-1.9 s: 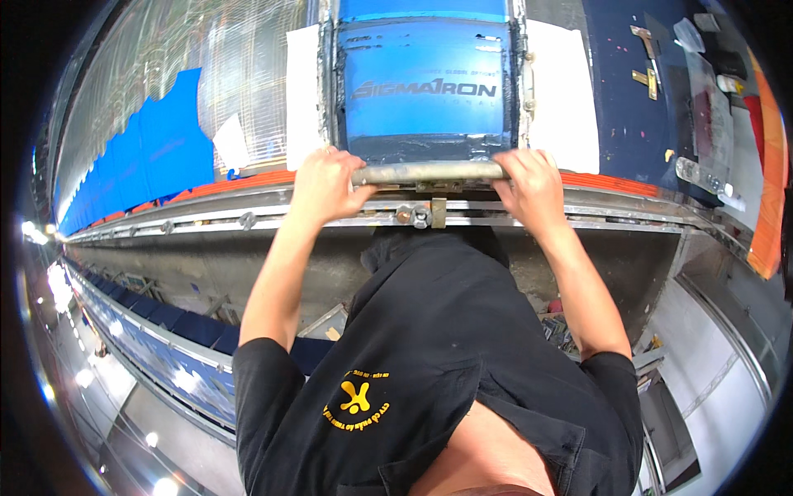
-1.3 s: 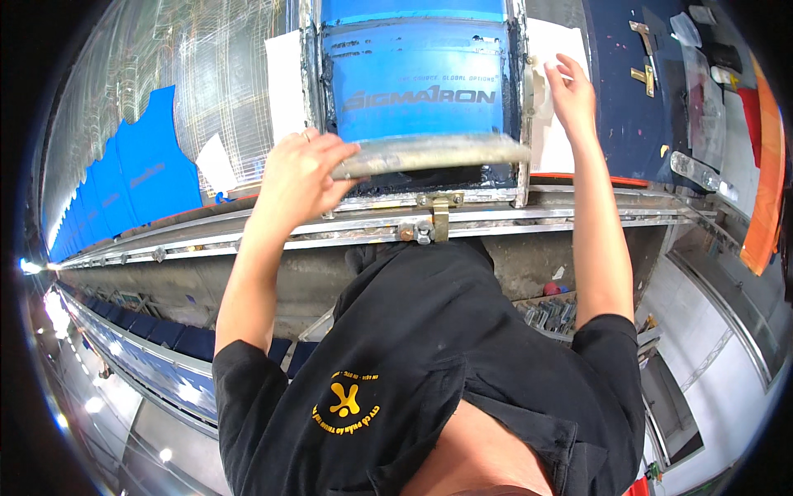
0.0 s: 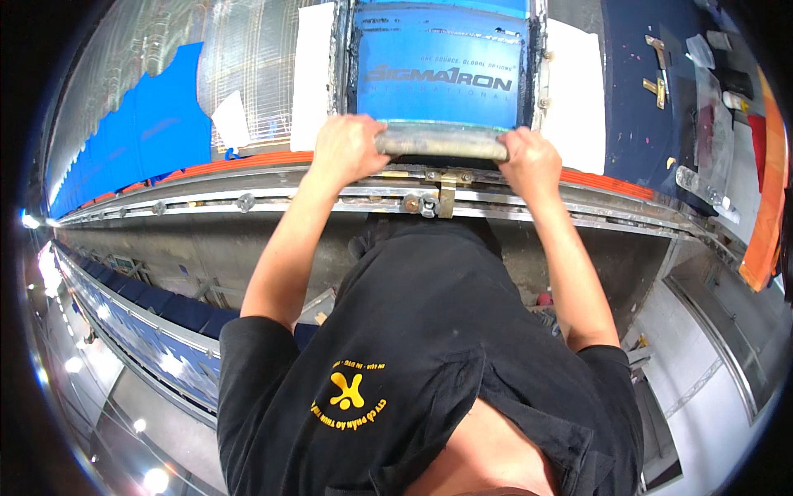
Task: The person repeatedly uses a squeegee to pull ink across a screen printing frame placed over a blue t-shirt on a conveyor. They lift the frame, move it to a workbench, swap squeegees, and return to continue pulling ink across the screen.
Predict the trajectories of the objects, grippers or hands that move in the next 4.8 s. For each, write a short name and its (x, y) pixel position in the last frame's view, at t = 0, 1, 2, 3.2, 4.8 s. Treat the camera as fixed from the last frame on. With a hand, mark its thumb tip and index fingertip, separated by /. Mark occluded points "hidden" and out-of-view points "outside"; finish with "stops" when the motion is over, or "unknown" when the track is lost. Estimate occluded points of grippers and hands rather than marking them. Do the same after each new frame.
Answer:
wooden-handled squeegee: (436, 143) (312, 149) (167, 157) (157, 93) (167, 83)
metal screen printing frame with blue mesh: (440, 47) (322, 21) (174, 94) (196, 87) (159, 106)
left hand: (380, 149)/(380, 125) (305, 165)/(310, 145) (163, 164)/(162, 152) (157, 101)/(154, 90) (156, 99)/(154, 93)
right hand: (501, 152)/(503, 138) outside (219, 64)/(235, 50) (229, 64)/(248, 48) (180, 78)/(192, 55)

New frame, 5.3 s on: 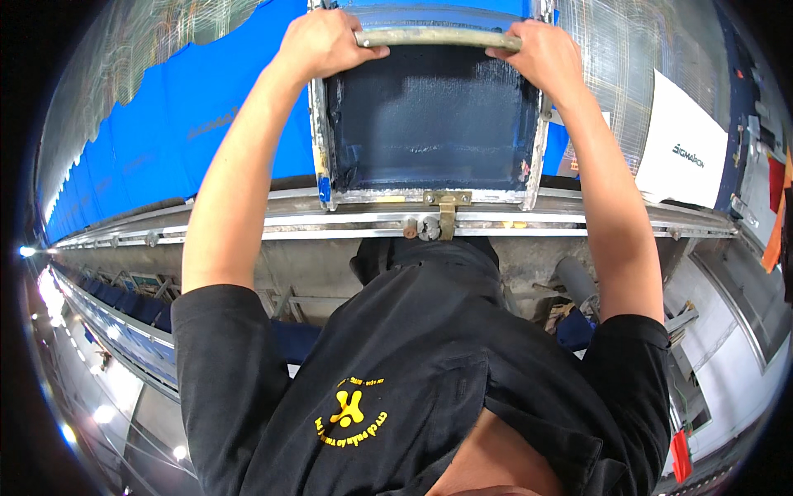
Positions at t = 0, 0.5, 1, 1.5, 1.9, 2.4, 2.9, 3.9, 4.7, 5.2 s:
wooden-handled squeegee: (429, 37) (432, 157) (439, 36) (434, 46) (432, 155) (438, 54) (435, 31) (435, 164) (244, 189) (205, 122)
metal screen printing frame with blue mesh: (434, 68) (434, 68) (434, 68) (434, 68) (434, 68) (434, 68) (434, 68) (442, 53) (213, 94) (230, 80)
left hand: (381, 53)/(351, 39) (367, 175)/(360, 146) (384, 55)/(344, 50) (383, 63)/(354, 52) (376, 174)/(363, 147) (380, 73)/(337, 68) (385, 45)/(353, 33) (414, 182)/(433, 155) (244, 202)/(242, 177) (200, 132)/(204, 118)
right hand: (492, 52)/(513, 45) (500, 164)/(501, 151) (501, 55)/(523, 50) (496, 61)/(515, 52) (505, 163)/(506, 149) (501, 70)/(525, 64) (494, 49)/(515, 40) (551, 52)/(549, 49) (353, 29)/(370, 17) (325, 42)/(348, 30)

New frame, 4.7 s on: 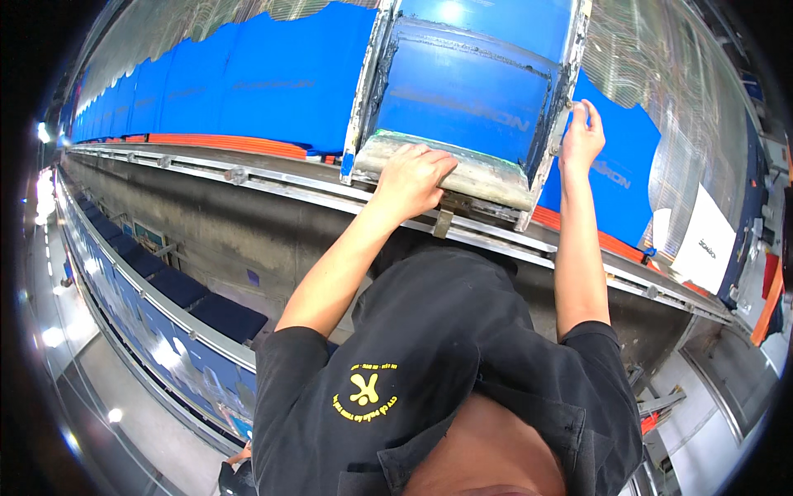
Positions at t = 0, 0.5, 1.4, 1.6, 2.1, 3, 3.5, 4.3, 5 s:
wooden-handled squeegee: (446, 172) (438, 90) (424, 144) (441, 72) (452, 52) (417, 150) (445, 63) (408, 154) (435, 62)
metal screen printing frame with blue mesh: (471, 74) (446, 71) (447, 69) (448, 67) (428, 66) stops
left hand: (434, 185)/(454, 160) (426, 95)/(437, 86) (410, 150)/(423, 134) (440, 81)/(438, 71) (408, 54)/(398, 41) (364, 151)/(365, 130) (401, 68)/(373, 58) (362, 151)/(357, 131) (389, 67)/(364, 57)
right hand: (579, 102)/(582, 98) (548, 96)/(555, 95) (541, 91)/(553, 91) (543, 95)/(555, 95) (513, 69)/(537, 56) (472, 179)/(474, 163) (489, 85)/(514, 85) (468, 173)/(474, 161) (479, 86)/(501, 85)

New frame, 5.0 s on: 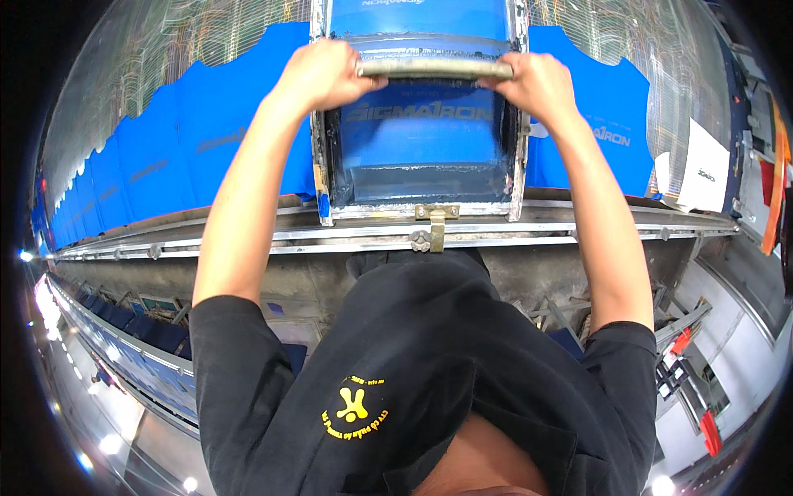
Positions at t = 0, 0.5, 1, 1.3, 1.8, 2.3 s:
wooden-handled squeegee: (429, 68) (424, 57) (420, 175) (417, 174) (379, 177) (239, 172)
metal screen printing frame with blue mesh: (420, 79) (420, 79) (420, 79) (420, 79) (380, 80) (254, 90)
left hand: (379, 86)/(344, 80) (383, 71)/(351, 63) (370, 191)/(356, 169) (397, 190)/(401, 163) (358, 192)/(373, 162) (229, 181)/(239, 161)
right hand: (483, 85)/(504, 79) (472, 72)/(490, 64) (472, 186)/(484, 166) (532, 85)/(542, 76) (497, 48)/(504, 40) (356, 63)/(369, 55)

